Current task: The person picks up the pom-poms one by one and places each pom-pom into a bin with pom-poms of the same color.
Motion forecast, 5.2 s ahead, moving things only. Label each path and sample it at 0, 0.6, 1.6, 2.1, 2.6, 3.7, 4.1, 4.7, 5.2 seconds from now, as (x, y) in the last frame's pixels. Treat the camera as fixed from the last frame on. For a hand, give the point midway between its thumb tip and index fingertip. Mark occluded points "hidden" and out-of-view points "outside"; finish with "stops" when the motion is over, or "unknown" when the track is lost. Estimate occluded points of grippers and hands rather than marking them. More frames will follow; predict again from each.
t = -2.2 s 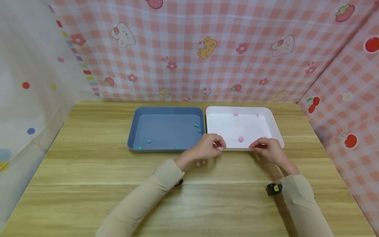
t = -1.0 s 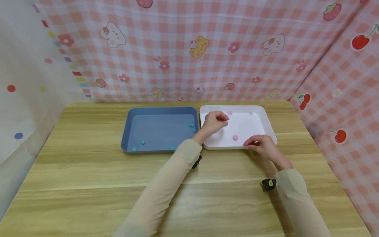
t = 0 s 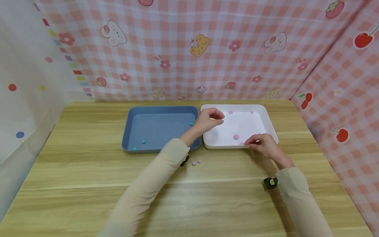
pink pom-pom: (194, 163) (194, 163) (194, 163) (194, 163) (194, 164) (204, 157) (209, 153) hidden hidden
left hand: (221, 119) (212, 136) (196, 160) (196, 160) (194, 162) (196, 163) (208, 152) (223, 131) (230, 118)

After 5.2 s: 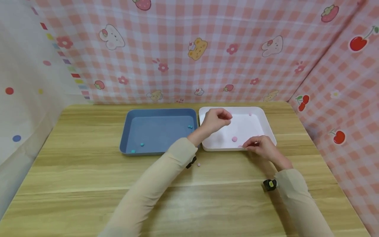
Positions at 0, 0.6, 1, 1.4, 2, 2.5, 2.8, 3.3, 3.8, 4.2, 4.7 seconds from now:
pink pom-pom: hidden (228, 130) (257, 132) stops
left hand: (228, 120) (229, 117) (225, 119) (223, 123) (217, 133) (211, 150) (208, 157) (201, 162) (200, 163) stops

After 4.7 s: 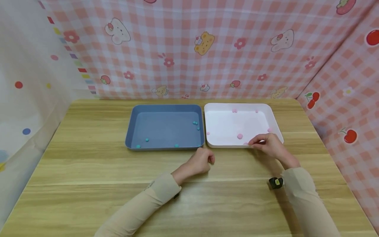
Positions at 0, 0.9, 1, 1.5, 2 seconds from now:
small pink pom-pom: hidden (222, 146) (224, 142) (226, 138) (228, 134)
left hand: (207, 162) (219, 145) (221, 140) (232, 119) (227, 114)

